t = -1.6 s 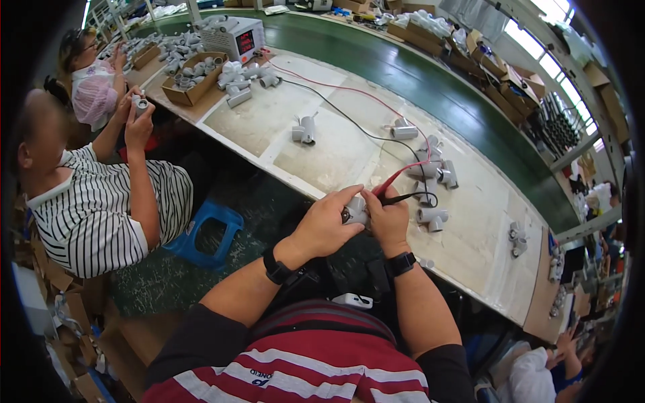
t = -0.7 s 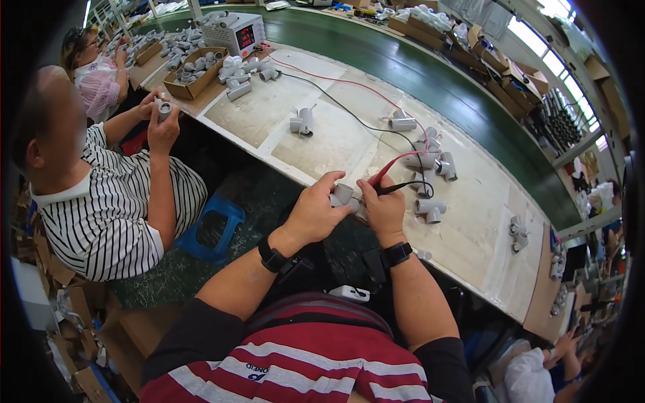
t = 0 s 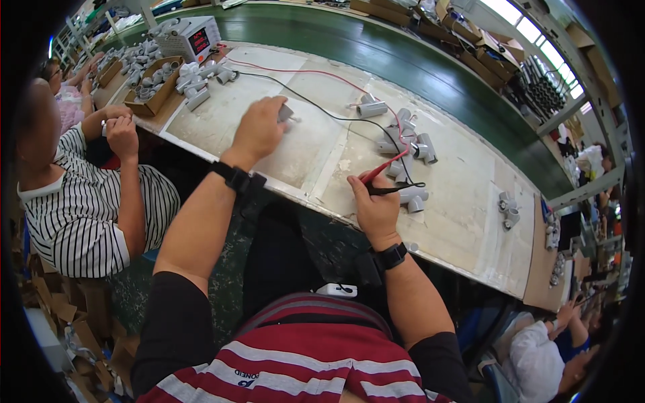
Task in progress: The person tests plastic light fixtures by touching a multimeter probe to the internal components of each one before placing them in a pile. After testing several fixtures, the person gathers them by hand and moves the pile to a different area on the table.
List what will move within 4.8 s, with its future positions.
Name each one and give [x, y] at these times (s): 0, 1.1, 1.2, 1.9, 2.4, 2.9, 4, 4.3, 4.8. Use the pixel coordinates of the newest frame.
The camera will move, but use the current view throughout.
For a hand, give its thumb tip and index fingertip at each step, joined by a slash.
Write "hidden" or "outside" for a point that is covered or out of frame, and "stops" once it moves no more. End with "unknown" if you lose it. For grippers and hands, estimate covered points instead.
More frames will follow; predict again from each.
red and black test probes: [373, 183] [393, 188] [393, 188] [366, 179] [361, 179] [359, 178] [354, 173] [408, 158] [464, 152]
gray plastic light fixture: [371, 108] [330, 165] [330, 179] [329, 189] [325, 188] hidden [318, 181] [290, 125] [286, 128]
left hand: [285, 122]/[283, 100] [335, 176]/[325, 144] [334, 191]/[324, 159] [335, 206]/[326, 172] [331, 206]/[322, 172] unknown
right hand: [350, 179]/[357, 182] [371, 189]/[377, 191] [371, 186]/[377, 188] [346, 175]/[351, 180] [340, 175]/[345, 181] [338, 175]/[344, 181] [335, 171]/[342, 177] [384, 152]/[387, 161] [440, 149]/[442, 154]

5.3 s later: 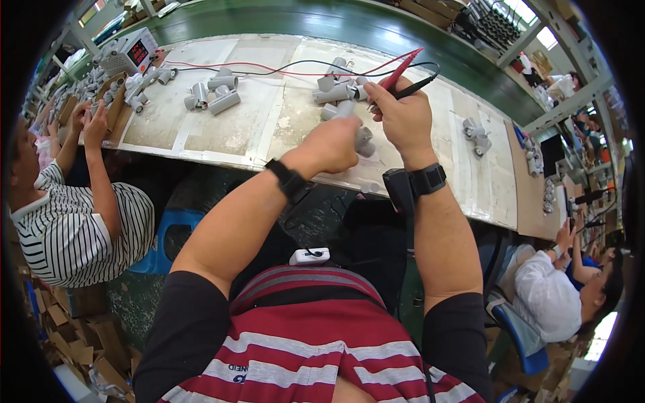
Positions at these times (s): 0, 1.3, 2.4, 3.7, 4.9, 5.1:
red and black test probes: [391, 88] [328, 133] [327, 133] [342, 129] [353, 109] [321, 128]
gray plastic light fixture: [363, 141] [278, 141] [274, 141] [228, 109] [218, 99] [218, 99]
gray plastic light fixture: [332, 95] [332, 95] [332, 95] [332, 95] [281, 146] [279, 163]
left hand: [350, 150]/[351, 132] [295, 153]/[290, 135] [294, 154]/[287, 134] [249, 120]/[237, 107] [289, 161]/[279, 134] [289, 177]/[277, 145]
right hand: [367, 84]/[371, 93] [307, 134]/[312, 139] [305, 133]/[312, 137] [320, 124]/[323, 130] [332, 103]/[335, 108] [300, 129]/[306, 132]

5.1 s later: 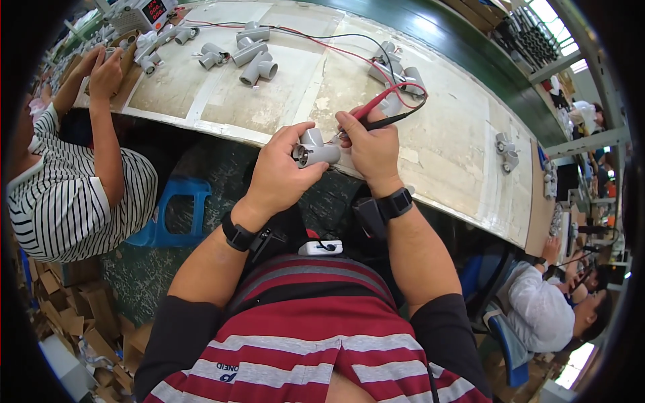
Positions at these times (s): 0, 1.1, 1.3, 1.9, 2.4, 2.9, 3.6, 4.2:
red and black test probes: [365, 118] [356, 118] [358, 118] [349, 115] [349, 116] [344, 114] [369, 113] [468, 81]
gray plastic light fixture: [317, 151] [315, 143] [316, 143] [316, 141] [316, 142] [312, 141] [306, 133] [240, 55]
left hand: [323, 166]/[313, 128] [320, 159]/[311, 119] [319, 158]/[312, 120] [315, 155]/[309, 117] [314, 155]/[307, 118] [312, 155]/[305, 119] [307, 141]/[300, 104] [355, 98]/[351, 71]
right hand: [342, 114]/[346, 118] [332, 118]/[339, 122] [334, 118]/[341, 122] [328, 117]/[334, 119] [328, 117]/[334, 119] [326, 116]/[333, 119] [346, 110]/[350, 117] [444, 68]/[444, 74]

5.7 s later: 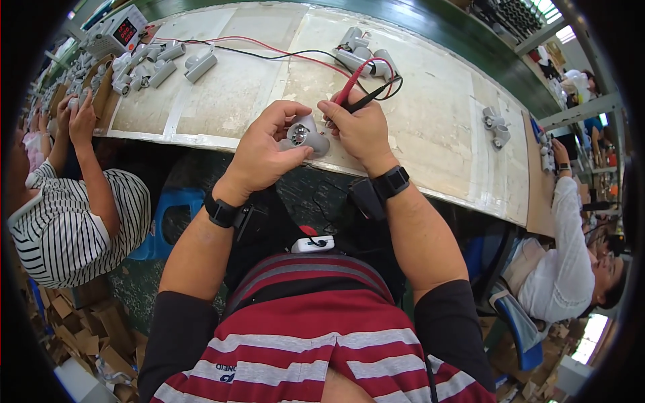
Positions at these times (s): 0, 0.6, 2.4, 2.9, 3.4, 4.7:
red and black test probes: [347, 102] [344, 102] hidden [352, 103] [424, 80] [389, 91]
gray plastic light fixture: [306, 137] [307, 130] [305, 128] [296, 135] [241, 57] [220, 73]
gray plastic light fixture: [353, 61] [353, 61] [353, 61] [353, 61] [353, 61] [291, 106]
left hand: [308, 152]/[309, 114] [307, 143]/[307, 107] [300, 137]/[301, 106] [302, 137]/[301, 116] [264, 60]/[267, 51] [294, 111]/[292, 87]

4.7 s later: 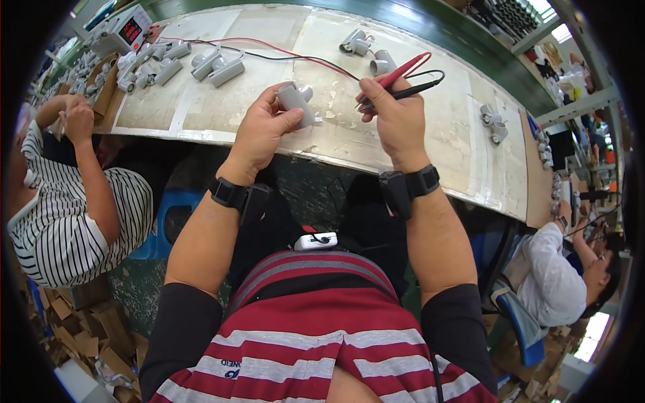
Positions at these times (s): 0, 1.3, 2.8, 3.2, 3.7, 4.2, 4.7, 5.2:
red and black test probes: [390, 88] [342, 107] [344, 94] [345, 95] [345, 93] [365, 94] [362, 97] [366, 89]
gray plastic light fixture: [296, 103] [299, 111] [305, 97] [305, 99] [304, 99] [242, 84] [231, 70] [220, 82]
left hand: [299, 107]/[296, 85] [307, 124]/[301, 94] [316, 108]/[308, 83] [319, 107]/[310, 85] [318, 105]/[309, 84] [258, 85]/[240, 71] [249, 83]/[236, 67] [263, 95]/[257, 77]
right hand: [364, 79]/[365, 85] [318, 106]/[325, 112] [325, 93]/[331, 98] [326, 94]/[331, 99] [326, 93]/[331, 98] [350, 85]/[350, 94] [341, 92]/[344, 98] [346, 88]/[352, 95]

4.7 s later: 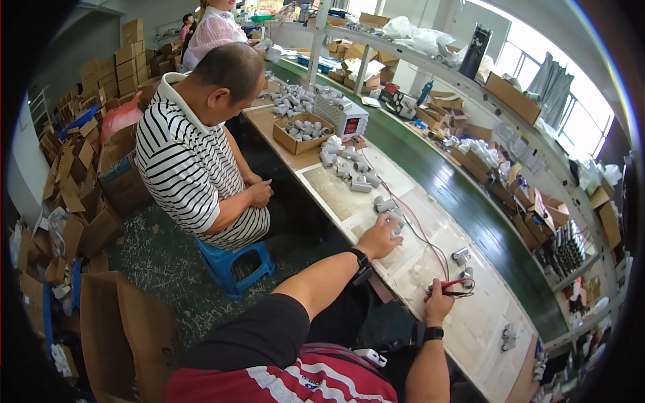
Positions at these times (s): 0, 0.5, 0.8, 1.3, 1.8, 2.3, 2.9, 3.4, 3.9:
red and black test probes: [445, 288] [452, 284] [504, 287] [493, 280] [471, 279] [443, 284] [430, 285] [422, 285] [420, 286]
gray plastic light fixture: [467, 277] [467, 277] [467, 277] [442, 276] [413, 274] [408, 276] [390, 299] [389, 298] hidden
left hand: [396, 238]/[396, 222] [403, 252]/[407, 240] [450, 288]/[458, 282] [467, 274]/[468, 276] [412, 262]/[419, 262] [410, 269]/[413, 266] [379, 308]/[403, 294] [380, 308]/[401, 291] unknown
right hand: [437, 279]/[436, 283] [444, 278]/[443, 284] [496, 277]/[491, 281] [487, 275]/[484, 278] [460, 270]/[454, 276] [435, 274]/[433, 279] [420, 278]/[418, 282] [411, 280]/[411, 284] [408, 281]/[409, 285]

